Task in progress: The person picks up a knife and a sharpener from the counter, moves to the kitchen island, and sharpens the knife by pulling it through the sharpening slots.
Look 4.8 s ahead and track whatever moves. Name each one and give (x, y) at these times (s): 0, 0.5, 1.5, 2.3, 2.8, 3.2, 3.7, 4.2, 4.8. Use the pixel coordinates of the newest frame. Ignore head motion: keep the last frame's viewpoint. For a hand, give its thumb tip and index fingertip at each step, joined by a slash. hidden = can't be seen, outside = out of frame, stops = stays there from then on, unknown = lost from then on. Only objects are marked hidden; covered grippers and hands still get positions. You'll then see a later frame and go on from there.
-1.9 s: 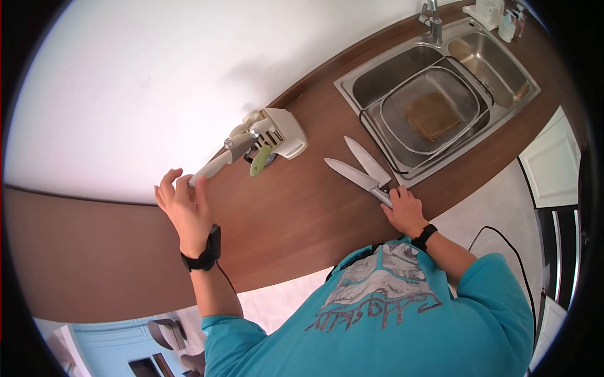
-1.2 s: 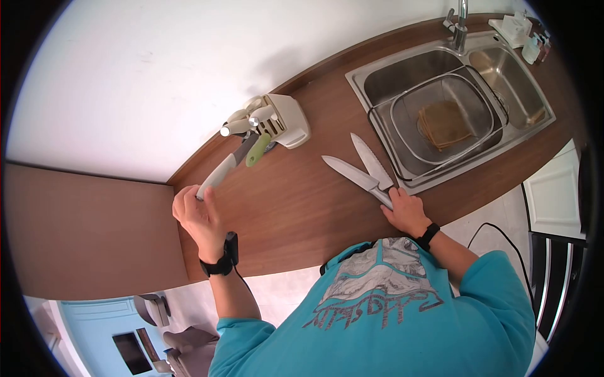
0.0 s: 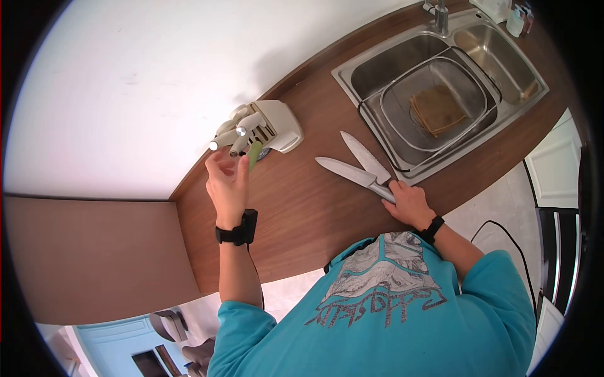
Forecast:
steel-handled chef's knife: (358, 176) (358, 176) (358, 176) (358, 176) (358, 176) (359, 188) (357, 212) (364, 212) (371, 207)
black-handled chef's knife: (373, 165) (373, 165) (373, 165) (373, 165) (373, 165) (378, 182) (379, 211) (381, 212) (369, 218)
black knife sharpener: (261, 153) (261, 153) (261, 153) (261, 153) (261, 153) (261, 153) (261, 153) (231, 160) (232, 161)
green-handled knife: (253, 155) (234, 168) (250, 154) stops
left hand: (241, 156)/(229, 155) (224, 171)/(224, 190) (246, 134)/(231, 130) (222, 133)/(210, 133) (221, 167)/(219, 167) (231, 165)/(229, 165) (219, 148)/(213, 145) (232, 130)/(233, 134) (234, 133)/(233, 137)

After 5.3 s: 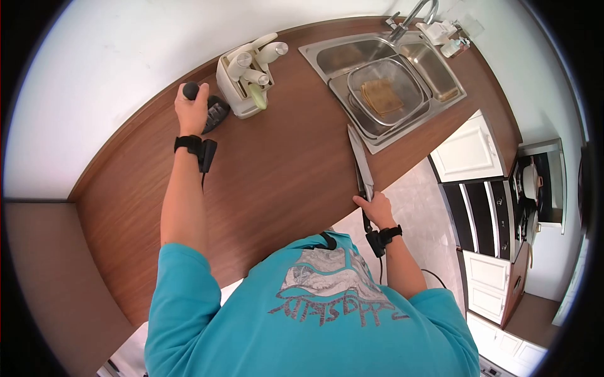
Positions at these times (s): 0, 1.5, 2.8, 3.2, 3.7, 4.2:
steel-handled chef's knife: (363, 167) (386, 210) (380, 320) (380, 320) (370, 326) (381, 344)
black-handled chef's knife: (360, 179) (376, 209) (380, 316) (382, 317) (372, 323) (384, 341)
black knife sharpener: (211, 110) (275, 179) (451, 307) (456, 313) (449, 330) (441, 351)
left hand: (205, 84)/(201, 91) (285, 226)/(282, 216) (443, 323)/(451, 313) (453, 325)/(458, 318) (458, 330)/(449, 333) (444, 354)/(439, 354)
right hand: (355, 198)/(371, 201) (372, 243)/(378, 247) (360, 322)/(357, 326) (366, 318)/(362, 322) (361, 322)/(357, 325) (372, 341)/(368, 343)

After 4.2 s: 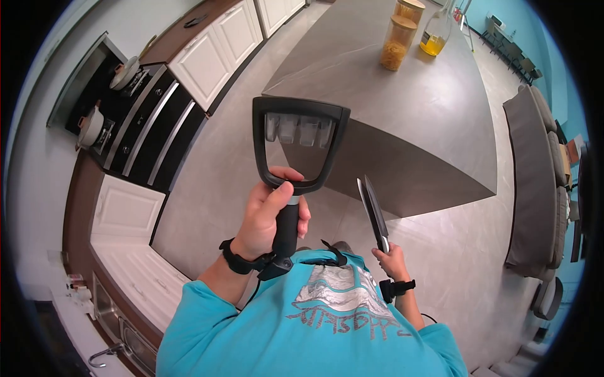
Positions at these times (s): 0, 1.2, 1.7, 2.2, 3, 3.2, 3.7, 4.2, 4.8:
steel-handled chef's knife: (378, 215) (425, 113) (414, 98) (424, 112) (419, 124) (419, 126) (409, 130) (411, 110) (406, 92)
black-handled chef's knife: (371, 215) (418, 112) (407, 98) (417, 112) (411, 123) (413, 126) (406, 128) (407, 113) (399, 92)
black knife sharpener: (297, 153) (364, 67) (363, 65) (363, 71) (398, 78) (407, 81) stops
left hand: (278, 180)/(298, 177) (353, 53)/(364, 58) (350, 64)/(347, 56) (353, 76)/(360, 69) (388, 84)/(391, 77) (397, 88)/(400, 81) (386, 78)/(389, 67) (384, 95)/(380, 95) (397, 107)/(384, 112)
right hand: (373, 250)/(380, 253) (407, 137)/(411, 144) (403, 121)/(408, 127) (407, 132)/(411, 138) (407, 149)/(412, 155) (408, 150)/(411, 158) (403, 145)/(402, 154) (405, 122)/(400, 130) (397, 102)/(390, 108)

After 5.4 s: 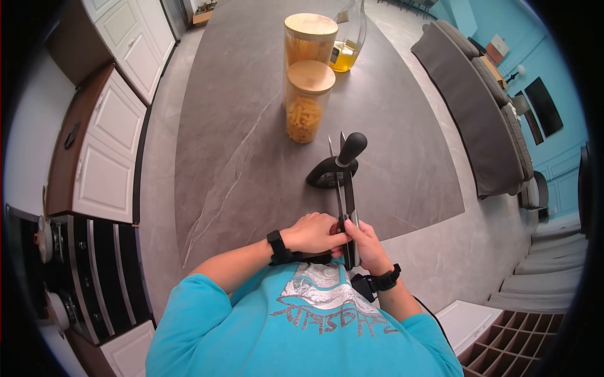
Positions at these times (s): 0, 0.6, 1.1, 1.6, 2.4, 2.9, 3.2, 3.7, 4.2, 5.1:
steel-handled chef's knife: (350, 198) (350, 196) (349, 196) (348, 194) (377, 188) (373, 194) (372, 192) (376, 190) (377, 190) (379, 180)
black-handled chef's knife: (340, 202) (339, 196) (327, 199) (330, 201) (356, 193) (355, 200) (352, 190) (368, 198) (354, 201) (355, 180)
black knife sharpener: (335, 169) (335, 169) (335, 169) (335, 169) (360, 158) (365, 169) (365, 169) (365, 169) (365, 169) (367, 153)
left hand: (348, 238)/(330, 240) (346, 227)/(339, 229) (335, 231)/(326, 232) (339, 230)/(332, 232) (371, 220)/(365, 220) (368, 224)/(364, 224) (363, 213)/(358, 213) (378, 222)/(373, 221) (367, 224)/(362, 226) (366, 201)/(357, 212)
right hand: (349, 220)/(336, 229) (348, 216)/(337, 220) (344, 213)/(339, 220) (349, 211)/(343, 220) (384, 201)/(378, 217) (377, 209)/(372, 223) (375, 206)/(370, 220) (379, 203)/(374, 218) (380, 201)/(375, 215) (383, 193)/(379, 211)

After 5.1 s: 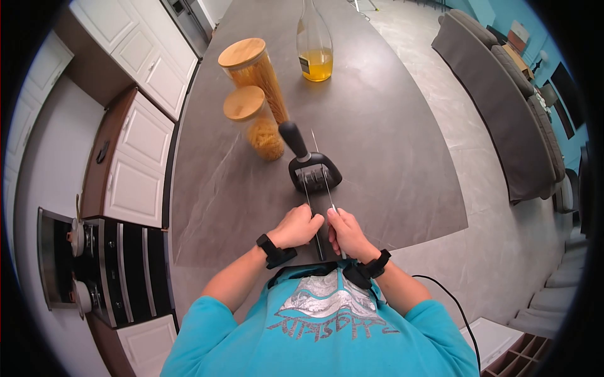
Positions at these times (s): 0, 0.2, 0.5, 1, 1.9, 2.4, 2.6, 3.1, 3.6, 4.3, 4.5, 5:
steel-handled chef's knife: (329, 195) (334, 192) (334, 193) (327, 194) (327, 195) (326, 199) (325, 199) (323, 195) (321, 193) (319, 181) (319, 182) (323, 188)
left hand: (318, 217)/(311, 227) (318, 210)/(308, 219) (314, 214)/(304, 225) (322, 204)/(314, 219) (304, 197)/(298, 213) (300, 188)/(292, 180) (305, 187)/(299, 171) (301, 184)/(302, 167) (302, 182)/(303, 167) (284, 187)/(276, 164) (284, 186)/(277, 164) (302, 168)/(303, 151)
right hand: (331, 209)/(331, 227) (336, 206)/(334, 224) (335, 207)/(332, 223) (312, 217)/(315, 217) (314, 226)/(317, 222) (312, 220)/(321, 215) (315, 216)/(319, 215) (319, 213)/(313, 218) (313, 212)/(312, 218) (310, 201)/(313, 209) (311, 202)/(314, 211) (316, 203)/(312, 212)

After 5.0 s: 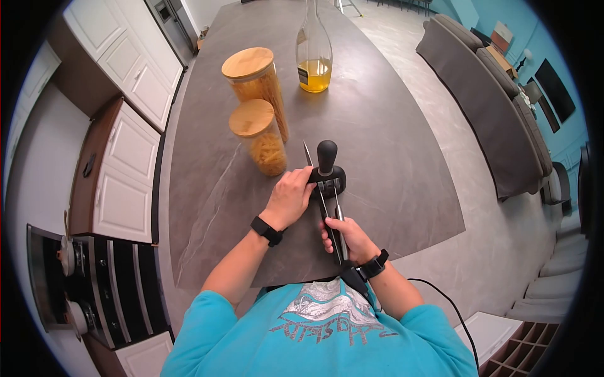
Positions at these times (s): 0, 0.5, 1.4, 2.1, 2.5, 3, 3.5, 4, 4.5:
steel-handled chef's knife: (338, 205) (380, 236) (387, 173) (389, 185) stops
black-handled chef's knife: (324, 206) (374, 241) (395, 187) (390, 203) stops
black knife sharpener: (327, 177) (318, 174) (354, 186) (366, 215) (352, 224) (342, 219) (324, 224) (331, 224) (334, 220)
left hand: (312, 185)/(313, 167) (306, 183)/(302, 168) (335, 207)/(324, 183) (325, 223)/(331, 217) (315, 231)/(325, 229) (329, 225)/(318, 179) (350, 255)/(352, 192) (350, 240)/(355, 195) (351, 235)/(359, 193)
right hand: (327, 218)/(324, 227) (389, 273)/(390, 280) (403, 205)/(411, 197) (419, 177)/(374, 179) (391, 205)/(358, 204) (395, 203)/(352, 195) (370, 223)/(342, 201) (376, 219)/(342, 208) (379, 218)/(349, 204)

